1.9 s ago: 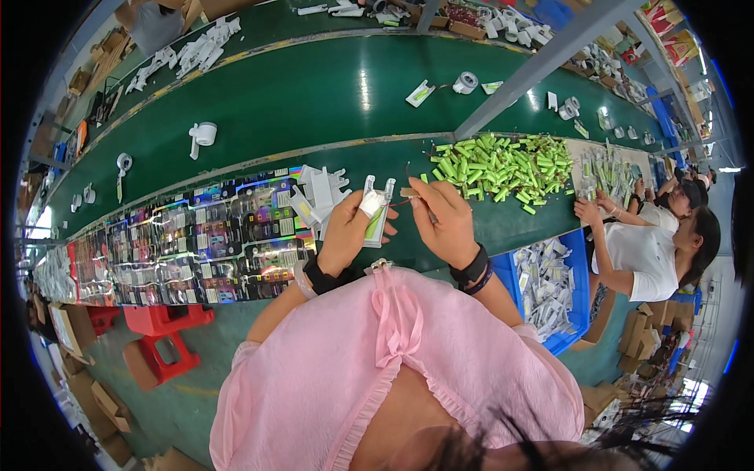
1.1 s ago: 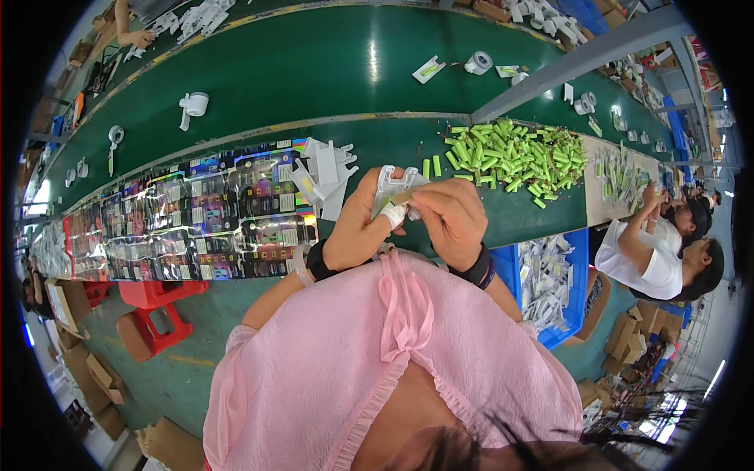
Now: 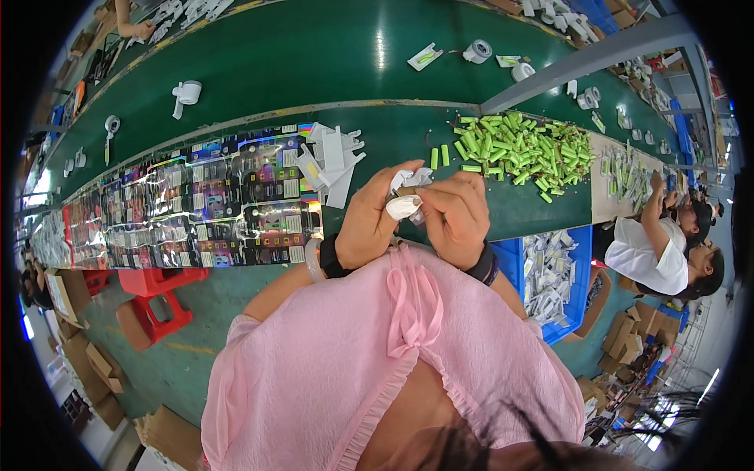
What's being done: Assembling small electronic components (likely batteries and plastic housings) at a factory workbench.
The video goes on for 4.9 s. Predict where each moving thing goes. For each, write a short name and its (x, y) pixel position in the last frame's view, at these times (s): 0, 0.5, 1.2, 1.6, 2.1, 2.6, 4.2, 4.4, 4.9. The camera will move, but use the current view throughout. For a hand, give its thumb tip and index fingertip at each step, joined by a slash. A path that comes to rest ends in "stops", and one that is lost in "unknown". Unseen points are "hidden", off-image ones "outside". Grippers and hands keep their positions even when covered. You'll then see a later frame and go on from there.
white mini fan assembly with green battery: (409, 188) (374, 137) (220, 75) stops
white mini fan assembly with green battery: (464, 53) (464, 53) (447, 47) (392, 137) (414, 215) (406, 191) (412, 179) (414, 183) (415, 189)
left hand: (412, 199)/(417, 167) (358, 123)/(374, 117) (256, 108)/(241, 104) (384, 145)/(378, 87) (404, 231)/(406, 185) (411, 212)/(407, 175) (399, 197)/(419, 167) (403, 198)/(420, 169) (408, 207)/(423, 173)
right hand: (419, 197)/(422, 190) (423, 145)/(425, 125) (435, 64)/(436, 64) (411, 113)/(406, 117) (444, 217)/(429, 210) (437, 187)/(443, 183) (420, 195)/(420, 186) (422, 196)/(423, 187) (420, 201)/(423, 193)

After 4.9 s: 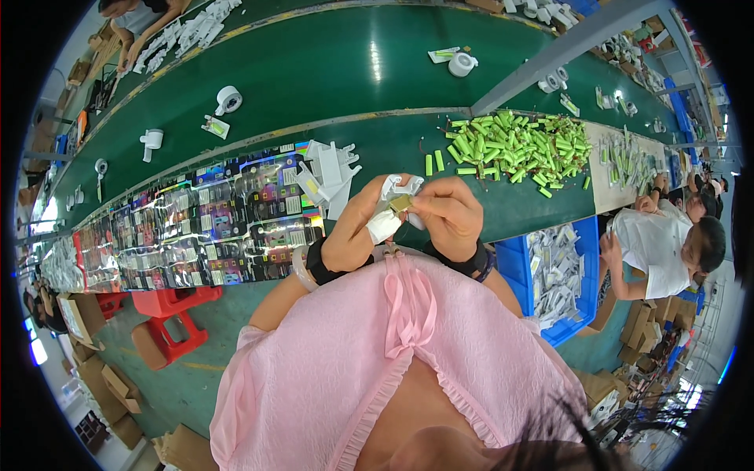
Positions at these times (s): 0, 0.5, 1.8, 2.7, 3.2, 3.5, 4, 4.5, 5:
white mini fan assembly with green battery: (399, 198) (397, 193) (290, 87) (259, 82) stops
white mini fan assembly with green battery: (457, 61) (457, 61) (432, 57) (392, 147) (400, 198) (414, 199) (411, 203) stops
left hand: (398, 216)/(411, 182) (399, 209)/(407, 176) (284, 97)/(281, 94) (378, 164)/(377, 130) (393, 206)/(395, 189) (399, 189)/(407, 182) (414, 217)/(411, 186) (416, 229)/(419, 191) (421, 224)/(422, 189)
right hand: (410, 208)/(411, 201) (410, 207)/(410, 200) (436, 60)/(447, 52) (393, 145)/(387, 143) (423, 202)/(431, 195) (442, 191)/(446, 181) (422, 213)/(425, 205) (422, 214)/(424, 206) (425, 218)/(424, 211)

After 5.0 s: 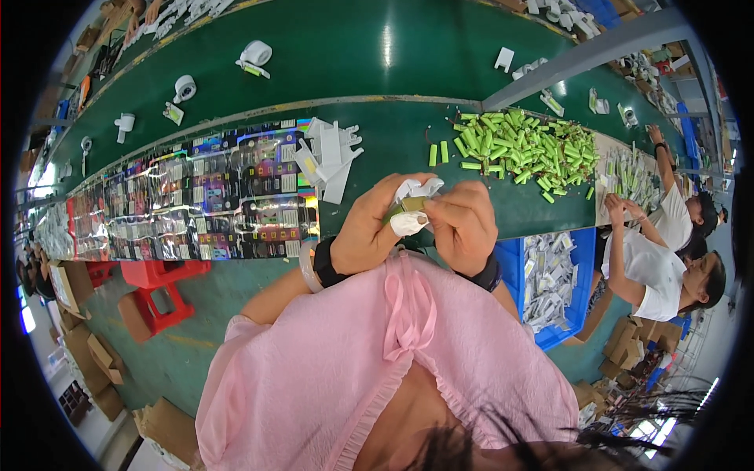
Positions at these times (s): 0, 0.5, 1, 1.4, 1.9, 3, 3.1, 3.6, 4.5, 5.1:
white mini fan assembly with green battery: (413, 198) (413, 199) (420, 206) (418, 214) (385, 191) (286, 30) stops
white mini fan assembly with green battery: (524, 72) (524, 72) (524, 72) (524, 72) (524, 72) (441, 72) (435, 72) (387, 53) (322, 39) (322, 39)
white mini fan assembly with green battery: hidden (527, 60) (527, 60) (527, 60) (527, 60) (527, 60) (527, 60) (527, 60) (500, 63) (532, 84)
left hand: (421, 216)/(426, 179) (416, 214)/(422, 185) (424, 226)/(439, 192) (418, 225)/(435, 193) (382, 196)/(387, 177) (321, 116)/(328, 104) (328, 117)/(336, 106) (366, 146)/(376, 140) (389, 190)/(395, 184) (402, 188)/(413, 180)
right hand: (426, 210)/(427, 203) (421, 213)/(425, 205) (430, 222)/(430, 215) (425, 227)/(426, 221) (420, 195)/(421, 188) (449, 60)/(453, 56) (441, 59)/(446, 55) (396, 63)/(402, 49) (497, 83)/(495, 78) (556, 85)/(544, 76)

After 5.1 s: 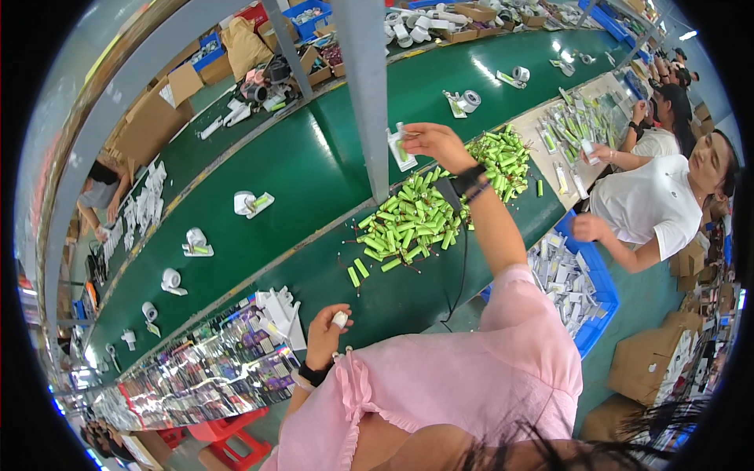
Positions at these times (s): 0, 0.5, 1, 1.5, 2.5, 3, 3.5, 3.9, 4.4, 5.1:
white mini fan assembly with green battery: (401, 147) (367, 297) (345, 341) (319, 348) (293, 356) (290, 362) (287, 367) (288, 371) (285, 370) (284, 352)
left hand: (339, 319)/(346, 307) (381, 314)/(373, 280) (356, 325)/(358, 306) (333, 332)/(339, 316) (305, 330)/(312, 315) (314, 346)/(312, 319) (319, 355)/(306, 326) (321, 361)/(310, 331) (316, 356)/(308, 328) (300, 331)/(309, 313)
right hand: (417, 132)/(405, 130) (384, 284)/(379, 274) (352, 312)/(353, 303) (345, 334)/(332, 320) (329, 327)/(324, 325) (326, 338)/(321, 338) (321, 349)/(316, 349) (323, 353)/(314, 354) (319, 353)/(309, 355) (317, 335)/(308, 330)

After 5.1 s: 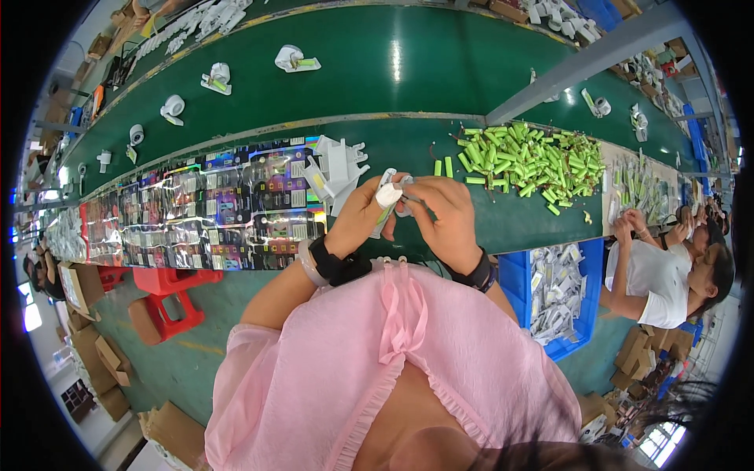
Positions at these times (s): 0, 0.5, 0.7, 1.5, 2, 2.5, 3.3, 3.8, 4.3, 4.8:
white mini fan assembly with green battery: (391, 198) (329, 80) (308, 67) (323, 66) stops
white plastic housing with yellow tape: hidden hidden hidden (425, 187) (481, 182) stops
white plastic housing with yellow tape: hidden hidden hidden hidden hidden (504, 215) (496, 218) (499, 220) (465, 215) (448, 214)
white plastic housing with yellow tape: hidden hidden hidden hidden hidden (504, 238) (493, 240) (502, 243) (471, 229) (465, 223)
white plastic housing with yellow tape: hidden hidden hidden hidden (513, 212) (529, 216) (546, 227) (542, 230) (552, 229) (552, 229)
left hand: (395, 189)/(406, 177) (338, 72)/(341, 72) (313, 76)/(292, 66) (417, 233)/(423, 200) (499, 236)/(516, 209) (501, 246)/(515, 216) (487, 252)/(497, 229) (503, 254)/(503, 233) (475, 241)/(472, 221) (464, 239)/(464, 219)
right hand: (414, 202)/(411, 191) (412, 226)/(410, 215) (383, 217)/(384, 203) (433, 215)/(453, 198) (516, 222)/(528, 208) (546, 230)/(554, 219) (556, 233)/(551, 230) (550, 233)/(555, 226) (508, 239)/(502, 230) (493, 244)/(500, 234)

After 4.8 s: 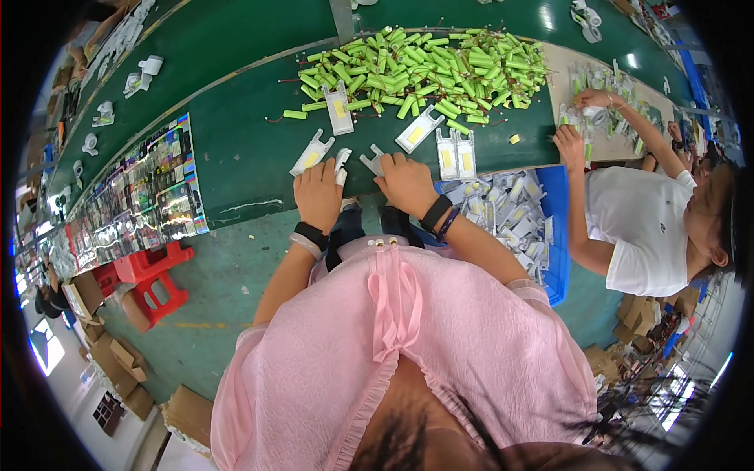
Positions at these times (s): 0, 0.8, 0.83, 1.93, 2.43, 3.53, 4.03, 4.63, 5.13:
white plastic housing with yellow tape: (339, 111) (339, 111) (339, 111) (333, 115) (318, 170) (345, 163) stops
white plastic housing with yellow tape: (311, 155) (330, 164) (332, 164) (362, 166) stops
white plastic housing with yellow tape: (341, 161) (352, 167) (352, 167) (381, 157) stops
white plastic housing with yellow tape: (377, 164) (387, 168) (387, 168) (401, 158) stops
white plastic housing with yellow tape: (418, 130) (411, 161) (407, 161) (421, 150) stops
yellow tape backing strip: hidden hidden hidden (467, 159) (467, 159) (467, 159) (512, 164) (505, 174) hidden
left hand: (338, 180)/(331, 157) (333, 201)/(331, 172) (340, 203)/(338, 174) (322, 130)/(319, 126) (308, 182)/(305, 179) (451, 180)/(463, 132) (448, 178)/(459, 131) (446, 179)/(460, 131) (460, 184)/(475, 147)
right hand: (378, 182)/(387, 168) (426, 188)/(421, 180) (423, 189)/(419, 181) (396, 193)/(389, 182) (449, 180)/(445, 169) (463, 154)/(465, 156) (468, 165)/(470, 161) (511, 167)/(504, 167) (501, 166)/(491, 161)

